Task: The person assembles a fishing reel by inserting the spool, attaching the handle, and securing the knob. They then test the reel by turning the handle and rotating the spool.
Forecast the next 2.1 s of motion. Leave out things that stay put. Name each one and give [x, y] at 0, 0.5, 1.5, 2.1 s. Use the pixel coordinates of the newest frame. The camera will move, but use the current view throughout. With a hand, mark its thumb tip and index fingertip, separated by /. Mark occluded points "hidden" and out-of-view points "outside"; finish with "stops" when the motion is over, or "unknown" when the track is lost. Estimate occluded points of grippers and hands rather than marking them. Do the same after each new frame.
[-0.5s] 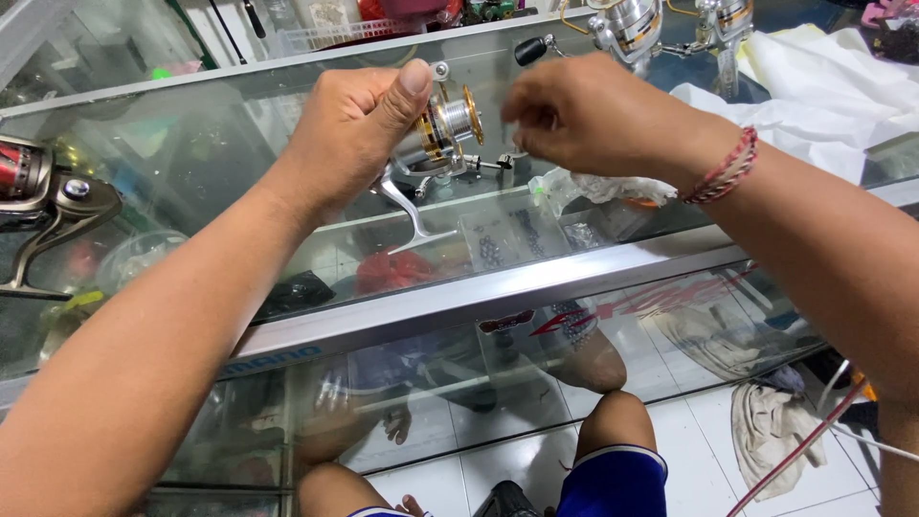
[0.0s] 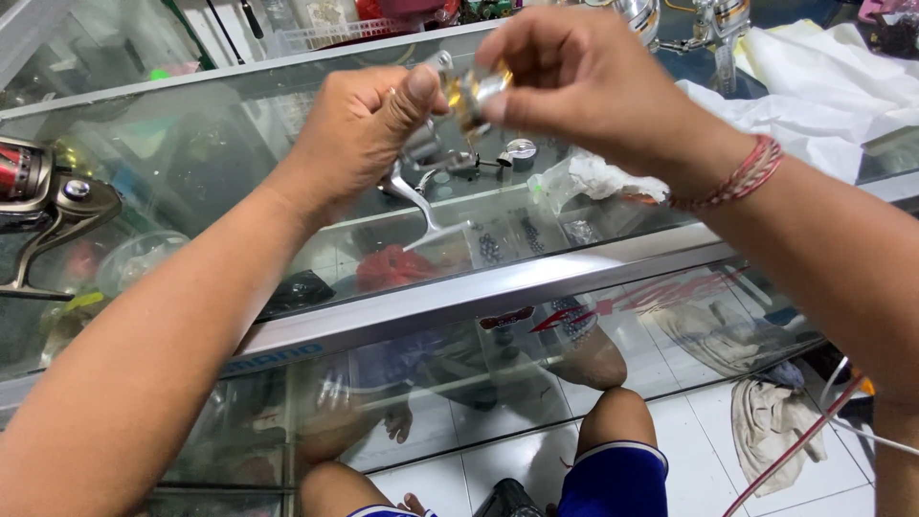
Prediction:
silver fishing reel body: [409, 132] [424, 111] [524, 73] [567, 43]
silver and gold spool: [478, 96] [532, 91] [514, 119] [514, 119]
left hand: [429, 75]/[426, 130] [460, 153]/[450, 100] [459, 175]/[460, 118] [483, 162]/[475, 74]
right hand: [484, 117]/[476, 77] [510, 117]/[509, 83] [575, 163]/[568, 198] [608, 160]/[594, 184]

